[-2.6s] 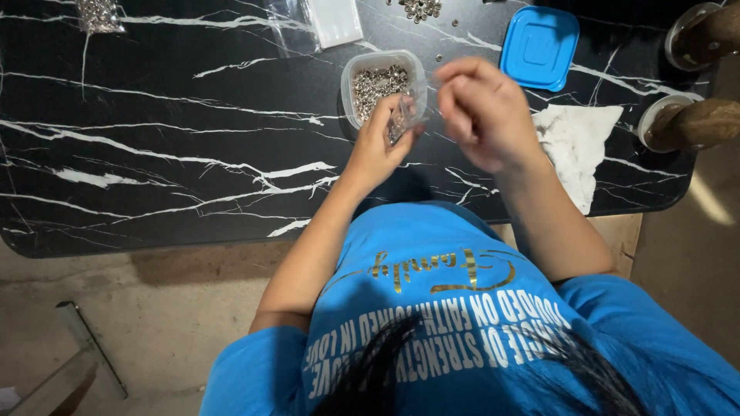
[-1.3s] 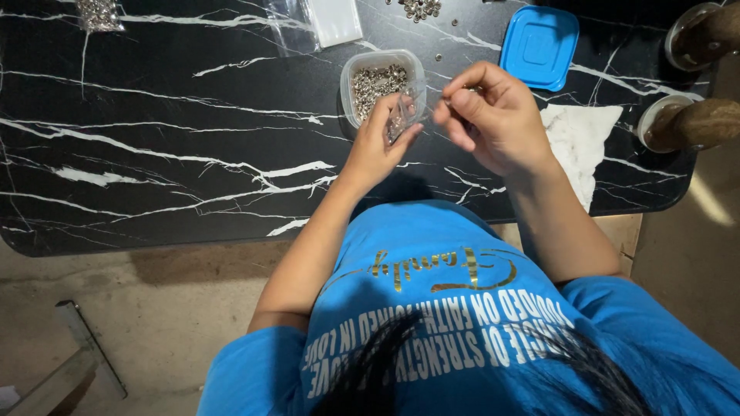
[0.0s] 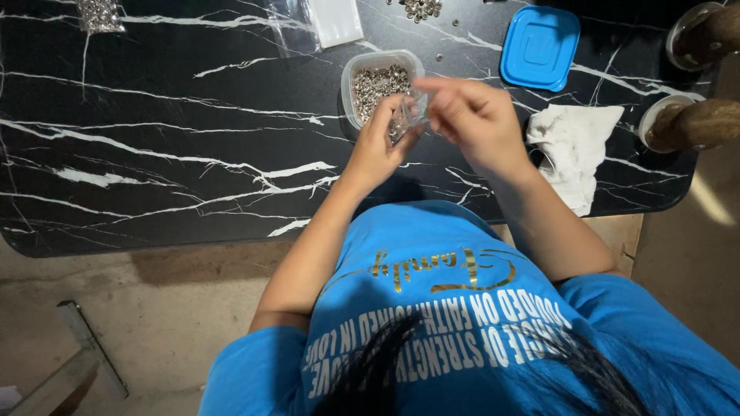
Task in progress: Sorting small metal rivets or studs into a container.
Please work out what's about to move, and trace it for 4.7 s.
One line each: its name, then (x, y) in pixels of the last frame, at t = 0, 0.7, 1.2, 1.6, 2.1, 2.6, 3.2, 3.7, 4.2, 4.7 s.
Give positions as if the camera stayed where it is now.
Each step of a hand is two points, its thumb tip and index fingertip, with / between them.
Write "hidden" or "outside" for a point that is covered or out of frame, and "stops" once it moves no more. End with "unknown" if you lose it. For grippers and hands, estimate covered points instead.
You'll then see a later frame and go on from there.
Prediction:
small handful of metal rivets: hidden (463, 107) (445, 103) (429, 108) (461, 101) (470, 95) (452, 97) (459, 93) (465, 90) (452, 94)
right hand: (442, 97)/(421, 87) (475, 80)/(460, 98) (460, 82)/(422, 90) (433, 114)/(419, 98) (473, 86)/(444, 53) (483, 82)/(467, 93) (461, 98)/(435, 78) (428, 116)/(425, 99) (471, 86)/(453, 54) (446, 105)/(424, 85)

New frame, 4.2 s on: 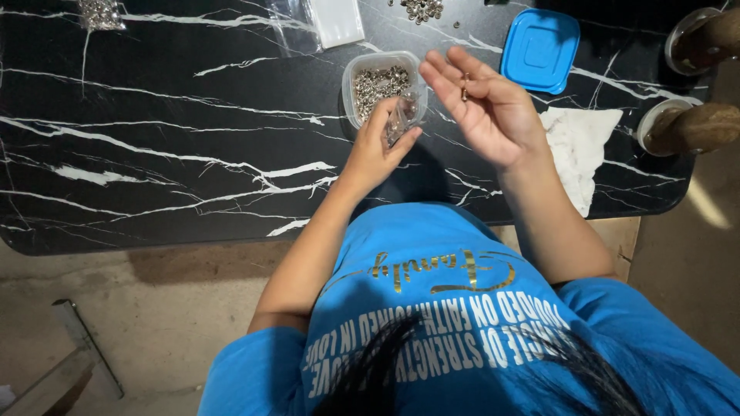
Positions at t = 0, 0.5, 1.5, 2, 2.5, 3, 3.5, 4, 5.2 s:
small clear plastic bag of rivets: (399, 120) (401, 119) (399, 120) (404, 119) (406, 115) (388, 112) (338, 104) (345, 102) (357, 111)
left hand: (419, 132)/(406, 104) (417, 133)/(406, 103) (419, 133)/(407, 99) (422, 130)/(409, 102) (416, 135)/(408, 103) (383, 105)/(388, 89) (360, 108)/(344, 87) (363, 110)/(351, 89) (372, 113)/(362, 94)
right hand: (470, 87)/(453, 54) (446, 105)/(424, 85) (466, 99)/(446, 77) (437, 119)/(411, 96) (403, 122)/(403, 62) (389, 88)/(386, 80) (368, 129)/(369, 110) (370, 120)/(378, 115) (410, 83)/(406, 89)

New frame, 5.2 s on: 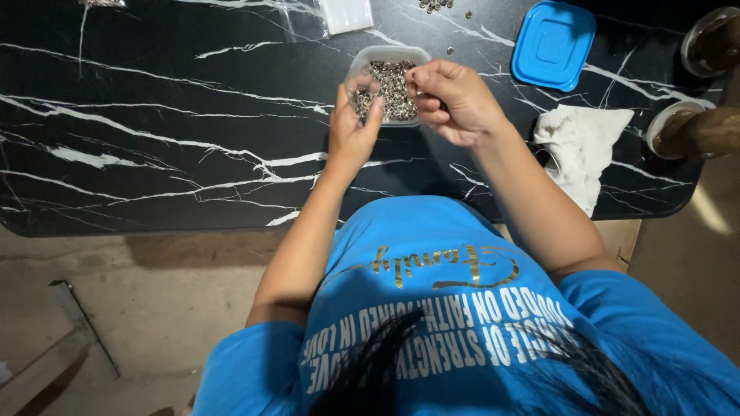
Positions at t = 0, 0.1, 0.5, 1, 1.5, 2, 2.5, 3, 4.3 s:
large handful of metal rivets: hidden hidden hidden (412, 93) (437, 97) (432, 103) (426, 98) (420, 93) hidden
right hand: (421, 73)/(416, 78) (417, 81)/(416, 83) (393, 86)/(379, 84) (379, 98)/(373, 83) (429, 69)/(405, 69) (416, 75)/(403, 70) (407, 79)/(395, 72) (388, 87)/(380, 69) (416, 78)/(404, 71)

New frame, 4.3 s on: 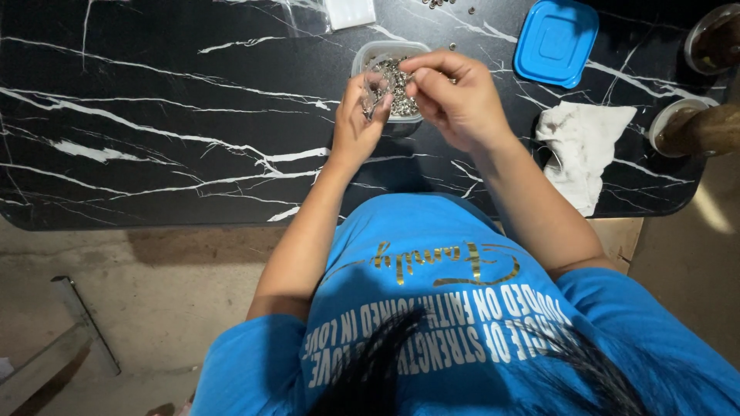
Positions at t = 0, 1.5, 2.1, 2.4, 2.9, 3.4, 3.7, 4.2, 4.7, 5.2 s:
small clear plastic bag of rivets: (373, 95) (376, 95) (374, 94) (375, 91) (375, 91) (372, 94) (372, 93) (376, 90) (381, 86) (383, 82)
large handful of metal rivets: hidden (434, 83) (435, 88) (427, 102) (430, 99) (432, 96) (443, 86) (442, 88) (441, 69) (443, 80)
left hand: (392, 99)/(379, 77) (392, 99)/(380, 76) (392, 98)/(380, 75) (389, 97)/(380, 74) (392, 97)/(380, 77) (388, 100)/(376, 77) (389, 95)/(377, 73) (393, 91)/(381, 69) (397, 90)/(382, 65) (401, 87)/(387, 58)
right hand: (420, 74)/(408, 66) (435, 55)/(406, 42) (425, 63)/(408, 53) (407, 76)/(389, 61) (409, 74)/(396, 70) (422, 61)/(399, 43) (452, 52)/(410, 51) (431, 64)/(413, 51) (414, 74)/(415, 68) (433, 52)/(413, 42)

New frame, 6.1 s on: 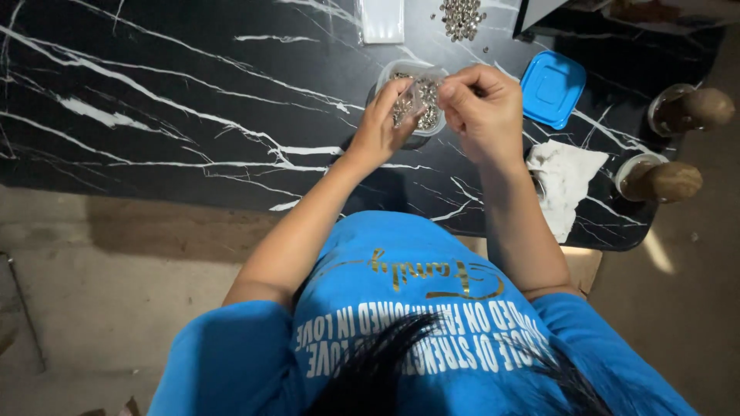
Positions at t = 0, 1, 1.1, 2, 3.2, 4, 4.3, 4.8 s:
large handful of metal rivets: (478, 91) hidden hidden (482, 100) (471, 109) (483, 113) (479, 117) (472, 125)
right hand: (448, 84)/(448, 89) (468, 72)/(463, 82) (463, 74)/(455, 83) (484, 78)/(463, 62) (469, 83)/(456, 86) (481, 86)/(467, 73) (462, 94)/(448, 89) (469, 84)/(462, 85)

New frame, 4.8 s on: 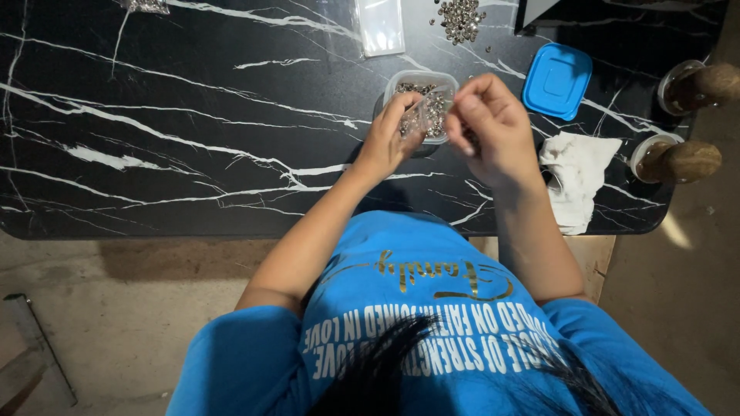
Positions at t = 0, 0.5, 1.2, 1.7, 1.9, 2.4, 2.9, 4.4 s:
large handful of metal rivets: (471, 136) (486, 106) (487, 123) (483, 124) hidden hidden hidden (493, 111)
right hand: (468, 96)/(461, 97) (467, 103)/(469, 100) (491, 90)/(472, 93) (480, 99)/(460, 88) (468, 106)/(453, 95) (494, 96)/(482, 102) (476, 101)/(465, 97) (513, 77)/(482, 84)

